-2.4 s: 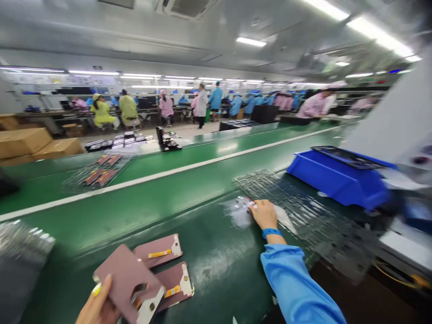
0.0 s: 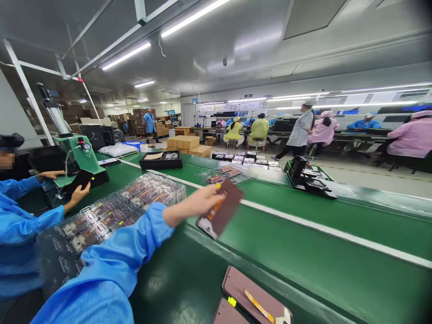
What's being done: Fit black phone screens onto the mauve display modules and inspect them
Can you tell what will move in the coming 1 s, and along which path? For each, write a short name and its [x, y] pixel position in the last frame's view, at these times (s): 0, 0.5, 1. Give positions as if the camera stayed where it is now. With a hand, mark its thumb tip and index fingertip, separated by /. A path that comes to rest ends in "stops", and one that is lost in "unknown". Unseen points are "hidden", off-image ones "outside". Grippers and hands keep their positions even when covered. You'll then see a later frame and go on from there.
mauve display module: [220, 209] [245, 263] outside

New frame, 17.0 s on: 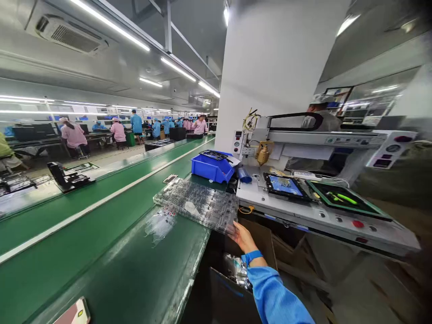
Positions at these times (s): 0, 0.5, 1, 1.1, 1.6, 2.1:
clear plastic tray: [197, 203] [142, 249] stops

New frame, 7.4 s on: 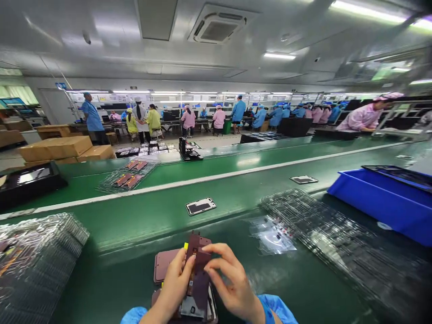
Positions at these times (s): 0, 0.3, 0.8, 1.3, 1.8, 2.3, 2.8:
mauve display module: [196, 274] [209, 286] [207, 273] [196, 266] [183, 260] [194, 260] [222, 252]
black and white phone frame: [200, 206] [200, 206] [200, 206] [200, 206] [200, 206] [200, 206] [159, 215]
left hand: [198, 256]/[200, 250] [209, 270]/[212, 263] [205, 268]/[201, 260] [195, 250]/[192, 257] [176, 238]/[176, 237] [183, 236]/[184, 237] [170, 222]/[165, 212]
right hand: [212, 267]/[207, 270] [212, 244]/[215, 249] [211, 274]/[205, 274] [200, 293]/[206, 304] [270, 197]/[270, 203] [241, 217]/[240, 222] [226, 233]/[208, 247]

